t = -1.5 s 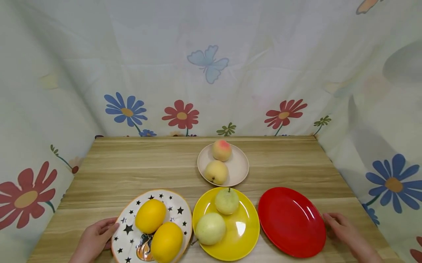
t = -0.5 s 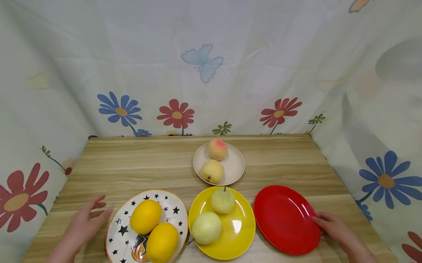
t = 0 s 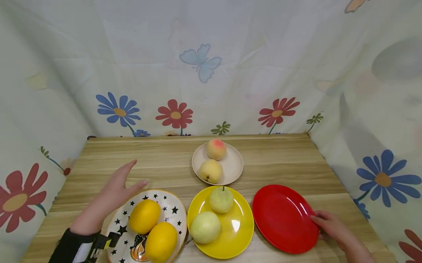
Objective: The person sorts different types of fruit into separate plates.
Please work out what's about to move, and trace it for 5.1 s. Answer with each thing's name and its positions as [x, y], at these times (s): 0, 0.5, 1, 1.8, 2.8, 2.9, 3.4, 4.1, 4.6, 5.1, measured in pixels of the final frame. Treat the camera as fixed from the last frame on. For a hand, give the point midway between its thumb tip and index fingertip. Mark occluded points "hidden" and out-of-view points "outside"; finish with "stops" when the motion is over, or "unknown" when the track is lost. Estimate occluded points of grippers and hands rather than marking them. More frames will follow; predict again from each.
pale yellow peach: [210, 172] [210, 172] [210, 172] [213, 171] [214, 170] [214, 170] [214, 170] [217, 164] [230, 162] [249, 164]
left hand: [148, 169] [190, 156] [215, 161] [228, 170] [226, 174] [226, 175] [226, 175] [231, 167] [243, 164] [262, 168]

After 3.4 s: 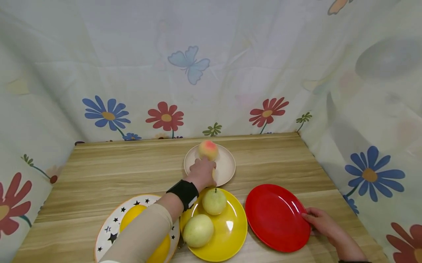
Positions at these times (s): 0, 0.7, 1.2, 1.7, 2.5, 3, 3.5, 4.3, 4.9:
pale yellow peach: [206, 172] [209, 166] [222, 163] [241, 164] [266, 190] [267, 204] [267, 209] stops
left hand: [219, 176] [223, 168] [235, 165] [254, 168] [277, 195] [279, 209] [278, 214] [283, 212] [285, 192]

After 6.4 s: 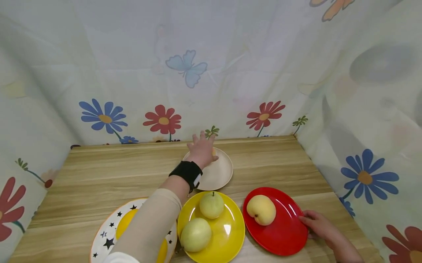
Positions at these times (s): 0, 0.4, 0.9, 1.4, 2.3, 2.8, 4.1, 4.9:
peach with a pink blush: [206, 154] [206, 154] [206, 155] [206, 156] [204, 160] [207, 161] [244, 164] [280, 199]
left hand: [221, 145] [221, 147] [222, 151] [220, 160] [215, 163] [219, 164] [254, 166] [289, 205]

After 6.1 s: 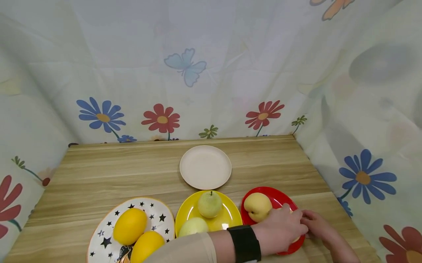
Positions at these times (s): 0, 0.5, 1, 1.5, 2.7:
peach with a pink blush: [287, 231] [278, 231] [277, 230] stops
left hand: [296, 238] [287, 240] [289, 238] [291, 235] [280, 192]

